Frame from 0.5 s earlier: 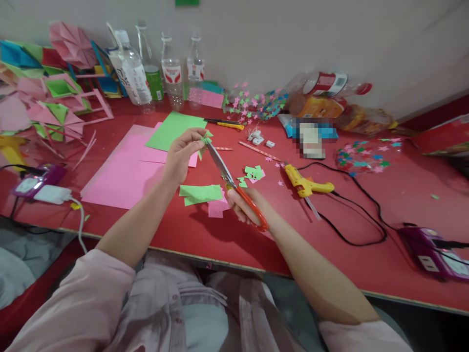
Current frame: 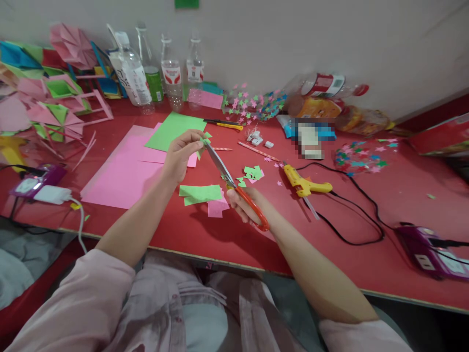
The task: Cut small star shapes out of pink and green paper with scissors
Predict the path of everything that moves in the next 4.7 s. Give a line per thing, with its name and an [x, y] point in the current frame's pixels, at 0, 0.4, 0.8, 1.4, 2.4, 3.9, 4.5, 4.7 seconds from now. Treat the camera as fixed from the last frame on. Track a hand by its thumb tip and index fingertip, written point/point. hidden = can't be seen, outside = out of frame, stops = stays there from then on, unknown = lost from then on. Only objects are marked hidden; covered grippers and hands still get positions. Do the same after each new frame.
orange-handled scissors: [234, 186] [233, 185] [235, 185] [235, 185] [233, 186] [248, 171] [269, 165] [266, 166]
green paper strip with star cutouts: [203, 143] [203, 143] [205, 142] [206, 143] [209, 161] [225, 186] [240, 180] [239, 182]
left hand: [202, 144]/[199, 147] [203, 147]/[199, 149] [204, 145]/[199, 149] [203, 146]/[200, 149] [208, 146]/[204, 153] [234, 168]/[230, 171] [221, 176]/[217, 180] [221, 174]/[218, 178]
right hand: [222, 187]/[235, 206] [223, 188]/[233, 207] [224, 187]/[236, 206] [222, 186]/[239, 207] [222, 188]/[230, 206] [228, 179]/[236, 186] [247, 174]/[256, 183] [245, 174]/[255, 183]

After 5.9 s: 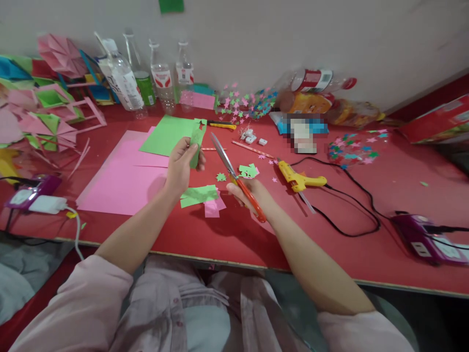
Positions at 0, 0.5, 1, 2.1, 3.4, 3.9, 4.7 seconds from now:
green paper strip with star cutouts: [196, 142] [209, 147] [209, 148] [208, 150] [211, 154] [211, 154] [206, 154]
left hand: [201, 142]/[197, 150] [212, 148]/[207, 159] [212, 151]/[209, 159] [208, 155]/[203, 161] [213, 150]/[204, 162] [214, 149]/[204, 162] [209, 146]/[202, 157]

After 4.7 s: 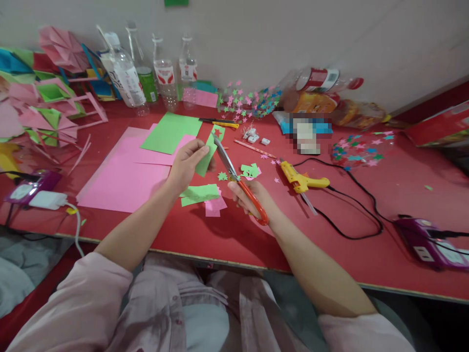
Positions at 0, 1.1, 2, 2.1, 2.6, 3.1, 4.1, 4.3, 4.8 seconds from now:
green paper strip with star cutouts: [208, 153] [195, 142] [189, 138] [189, 138] [189, 136] [192, 139] [192, 139] [190, 139] [196, 145]
left hand: [212, 145]/[204, 155] [203, 142]/[204, 156] [203, 144]/[204, 156] [204, 143]/[204, 156] [203, 142]/[202, 154] [205, 145]/[204, 158] [204, 145]/[204, 159] [202, 145]/[202, 159] [206, 144]/[206, 156]
right hand: [223, 181]/[238, 197] [219, 185]/[230, 202] [221, 183]/[233, 204] [220, 183]/[234, 204] [219, 183]/[236, 203] [221, 185]/[231, 204] [221, 183]/[234, 202] [220, 183]/[234, 202] [225, 182]/[230, 203]

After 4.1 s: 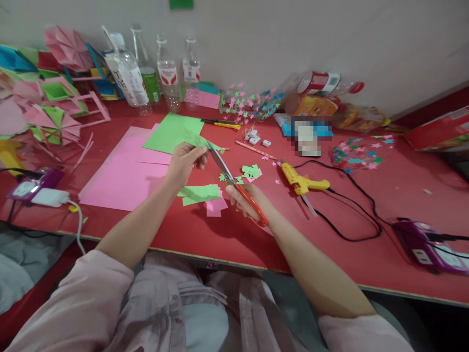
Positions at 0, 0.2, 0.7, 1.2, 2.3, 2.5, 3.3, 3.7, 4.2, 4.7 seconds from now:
green paper strip with star cutouts: [195, 139] [192, 139] [198, 146] [201, 148] [199, 147] [198, 146] [196, 131] [197, 131] [200, 126] [204, 126]
left hand: [207, 146]/[206, 159] [204, 146]/[205, 159] [209, 145]/[209, 157] [211, 145]/[211, 158] [210, 143]/[210, 158] [208, 143]/[208, 157] [206, 139]/[202, 150] [208, 140]/[204, 148] [203, 140]/[198, 149] [204, 142]/[199, 150]

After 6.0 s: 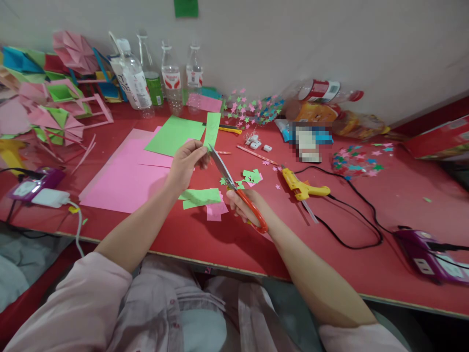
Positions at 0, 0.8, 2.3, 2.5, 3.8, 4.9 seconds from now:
green paper strip with star cutouts: [212, 131] [213, 131] [199, 135] [200, 137] [212, 130] [213, 131]

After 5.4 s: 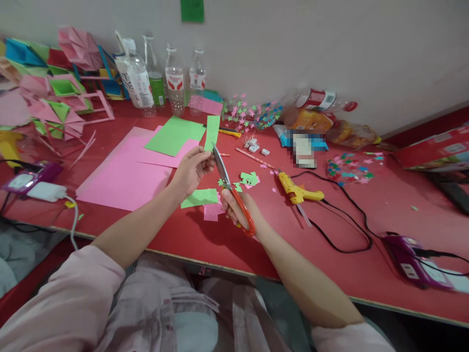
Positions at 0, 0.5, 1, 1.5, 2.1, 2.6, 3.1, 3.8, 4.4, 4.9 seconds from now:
green paper strip with star cutouts: [212, 133] [217, 133] [222, 140] [224, 147] [224, 147] [225, 151] [224, 150] [225, 150] [224, 141] [222, 139]

